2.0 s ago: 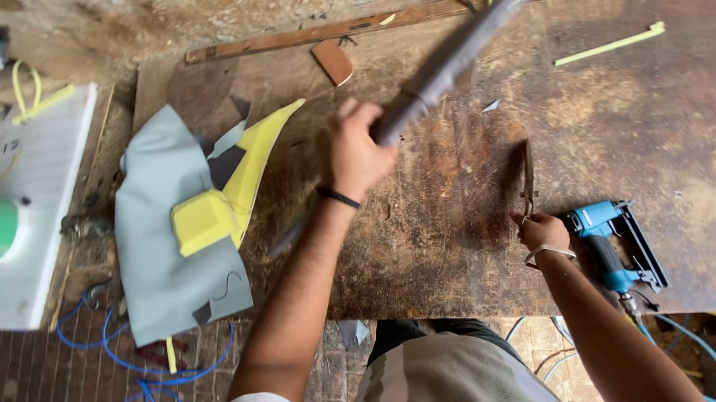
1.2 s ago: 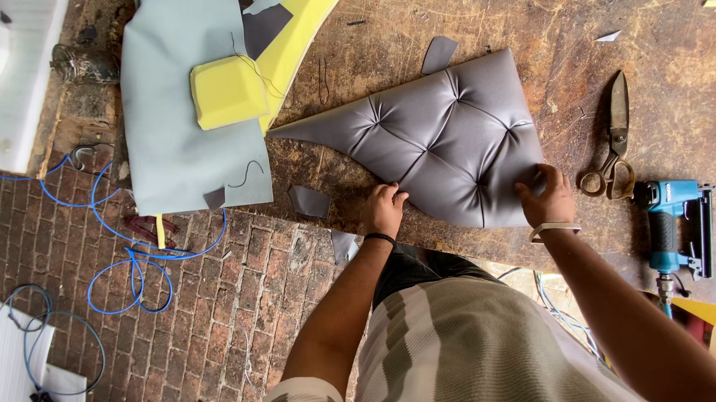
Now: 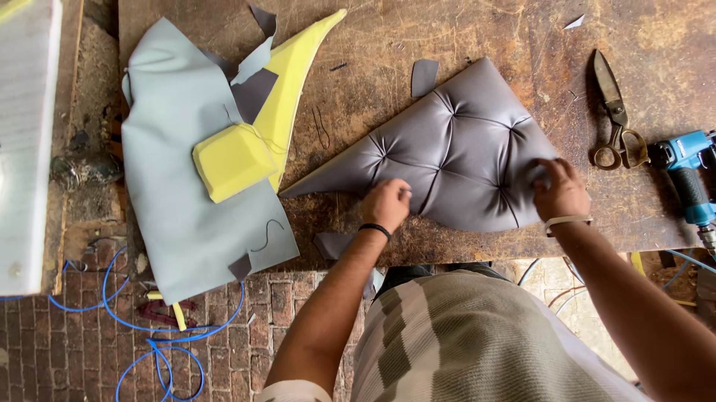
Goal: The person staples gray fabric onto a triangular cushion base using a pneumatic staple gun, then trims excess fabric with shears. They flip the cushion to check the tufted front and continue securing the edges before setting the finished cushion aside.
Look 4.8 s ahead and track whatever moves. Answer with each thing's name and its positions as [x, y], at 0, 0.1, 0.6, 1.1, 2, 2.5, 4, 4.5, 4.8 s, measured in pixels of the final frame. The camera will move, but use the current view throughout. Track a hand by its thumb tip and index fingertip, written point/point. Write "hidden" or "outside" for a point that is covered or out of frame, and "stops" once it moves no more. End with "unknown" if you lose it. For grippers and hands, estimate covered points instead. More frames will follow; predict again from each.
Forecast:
gray tufted triangular cushion: [447, 154] [448, 152] [458, 152] [454, 158] [474, 150] [483, 158] [489, 158] [467, 159] [450, 174]
left hand: [408, 192]/[405, 189] [384, 172]/[378, 158] [390, 168]/[371, 139] [386, 166]/[367, 135] [499, 192]/[486, 153] [491, 200]/[488, 169] [441, 172]/[412, 167] [504, 168]/[492, 133] [430, 222]/[393, 201]
right hand: [534, 186]/[543, 161] [513, 190]/[511, 163] [437, 207]/[440, 173] [503, 208]/[509, 175] [548, 129]/[537, 122] [548, 149]/[545, 145] [525, 87]/[526, 84] [533, 219]/[520, 211] [566, 195]/[562, 138]

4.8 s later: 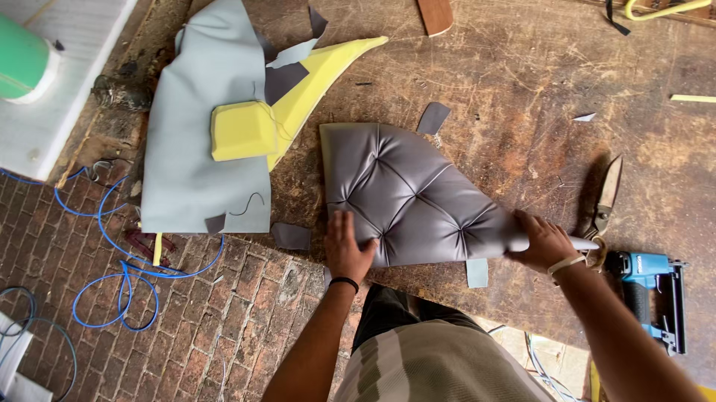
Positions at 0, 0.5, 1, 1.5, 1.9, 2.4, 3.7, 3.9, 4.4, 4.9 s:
gray tufted triangular cushion: [408, 203] [388, 218] [378, 213] [378, 212] [385, 212] [386, 214] [386, 204] [390, 209] [393, 210] [385, 210]
left hand: [376, 240]/[351, 210] [347, 206]/[333, 183] [368, 186]/[365, 158] [368, 193]/[369, 163] [367, 197]/[363, 162] [366, 199]/[362, 165] [342, 300]/[337, 285] [354, 287]/[353, 271] [402, 238]/[421, 208] [424, 231]/[447, 212]
right hand: [504, 258]/[517, 206] [462, 278]/[468, 257] [396, 244]/[403, 235] [395, 221]/[410, 233] [404, 207]/[417, 225] [409, 230]/[415, 223] [466, 294]/[484, 254] [459, 291]/[482, 253] [399, 260]/[430, 215] [390, 259]/[449, 224]

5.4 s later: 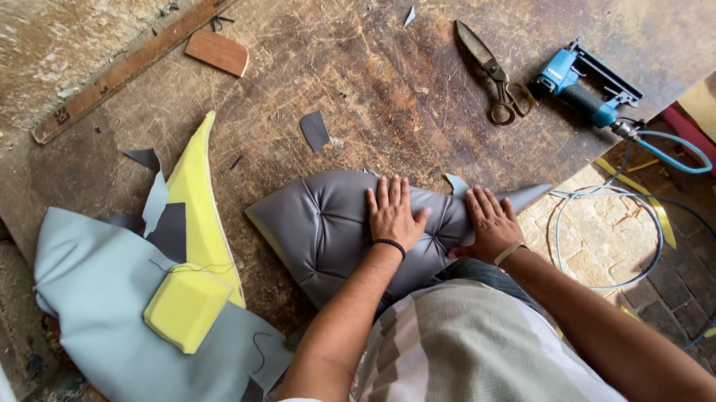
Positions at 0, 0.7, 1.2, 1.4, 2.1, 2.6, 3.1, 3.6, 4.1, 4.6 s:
gray tufted triangular cushion: [364, 234] [368, 237] [365, 241] [360, 242] [359, 246] [356, 246] [360, 247] [375, 246] [365, 231] [356, 142]
left hand: [431, 206]/[408, 174] [459, 239]/[439, 214] [439, 231]/[428, 233] [437, 235]/[434, 238] [440, 283]/[426, 251] [425, 294]/[400, 263] [426, 295]/[402, 264] [356, 321]/[315, 319] [311, 324]/[312, 308] [425, 258]/[422, 259]
right hand: [451, 255]/[471, 187] [467, 250]/[458, 196] [447, 224]/[434, 211] [441, 227]/[437, 221] [462, 270]/[437, 215] [465, 261]/[436, 217] [467, 262]/[437, 219] [502, 258]/[458, 216] [504, 197]/[457, 169] [414, 90]/[408, 53]

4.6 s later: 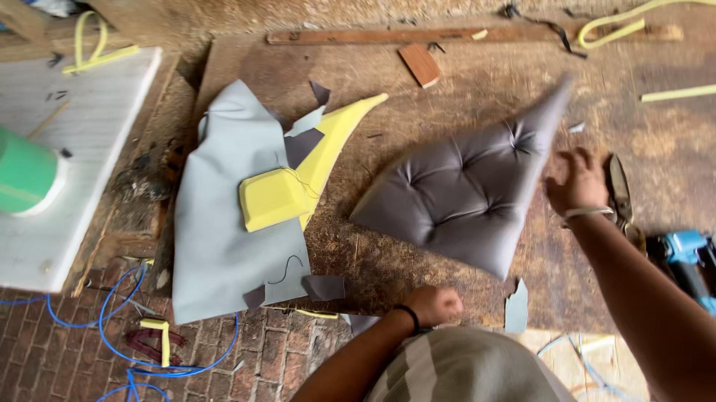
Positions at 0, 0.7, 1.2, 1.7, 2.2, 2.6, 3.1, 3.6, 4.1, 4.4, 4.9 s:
gray tufted triangular cushion: [470, 188] [504, 182] [518, 192] [510, 197] [513, 196] [515, 195] [513, 199] [511, 203] [510, 201] [505, 189] [507, 193]
left hand: [463, 308]/[458, 310] [435, 235]/[426, 224] [479, 228]/[481, 228] [486, 239]/[482, 239] [479, 245]/[482, 240] [477, 248]/[478, 251] [481, 247]/[481, 244] [482, 248]/[482, 246] [484, 248]/[490, 225] [462, 221]/[461, 218] [469, 236]/[458, 229]
right hand: [545, 180]/[560, 152] [506, 228]/[515, 213] [492, 237]/[497, 232] [495, 249]/[495, 243] [496, 252]/[497, 248] [502, 251]/[504, 245] [491, 250]/[495, 246] [490, 253]/[494, 253] [493, 251]/[503, 248] [490, 243]/[491, 236] [474, 235]/[476, 231]

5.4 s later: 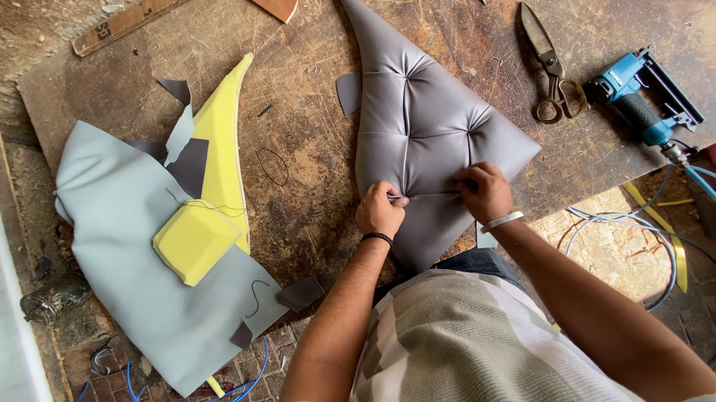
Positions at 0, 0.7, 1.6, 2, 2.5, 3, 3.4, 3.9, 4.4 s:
gray tufted triangular cushion: [431, 136] [419, 138] [401, 195] [370, 272] [223, 341] [127, 367] [70, 382] [29, 380] [31, 389]
left hand: [407, 197]/[394, 195] [398, 204]/[380, 192] [373, 301]/[373, 294] [348, 376]/[362, 357] outside outside outside outside outside
right hand: [460, 184]/[456, 179] [479, 157]/[495, 115] [468, 138]/[465, 139] [422, 217]/[417, 209] [281, 354]/[268, 299] [150, 375]/[149, 335] outside/[75, 366] outside/[40, 372] [119, 346]/[124, 334]

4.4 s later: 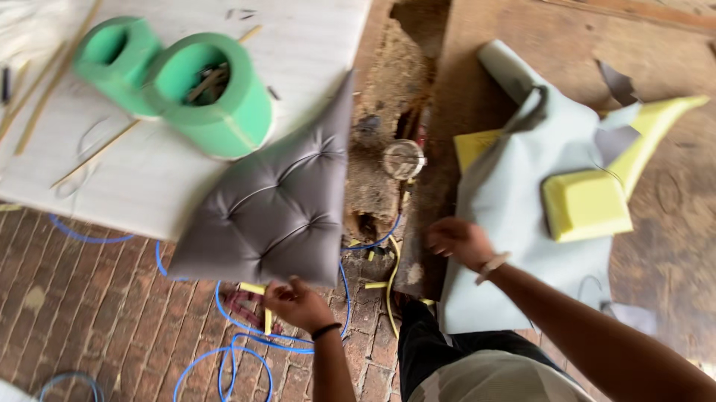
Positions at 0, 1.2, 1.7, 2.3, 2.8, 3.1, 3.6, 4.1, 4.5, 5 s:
gray tufted triangular cushion: [280, 207] [269, 173] stops
small yellow foam block with wooden back: [586, 204] [601, 17] [595, 16] stops
large light gray fabric sheet: [526, 207] [542, 171] [506, 163] [555, 203] [589, 241] [635, 269] outside outside outside [660, 234]
yellow triangular foam base: [647, 140] [647, 140] [616, 125] [653, 240] [677, 313] [703, 368] [714, 323] outside [651, 314] [564, 316]
long gray fabric scrap: [621, 114] [621, 114] [621, 114] [621, 114] [621, 114] [621, 114] [621, 114] [707, 268] [684, 299] hidden
left hand: [296, 276]/[282, 281] [487, 250]/[450, 236] [474, 266]/[431, 269] [466, 263]/[436, 256] [491, 262]/[474, 246] [537, 254]/[523, 229] [677, 350]/[652, 339] [701, 366]/[678, 357] [636, 351]/[619, 347] [546, 368]/[525, 354]
right hand: [433, 234]/[430, 227] [617, 76]/[605, 78] [576, 130]/[566, 81] [643, 221]/[651, 184] [673, 339]/[707, 285] [686, 401]/outside [700, 352]/outside outside outside outside

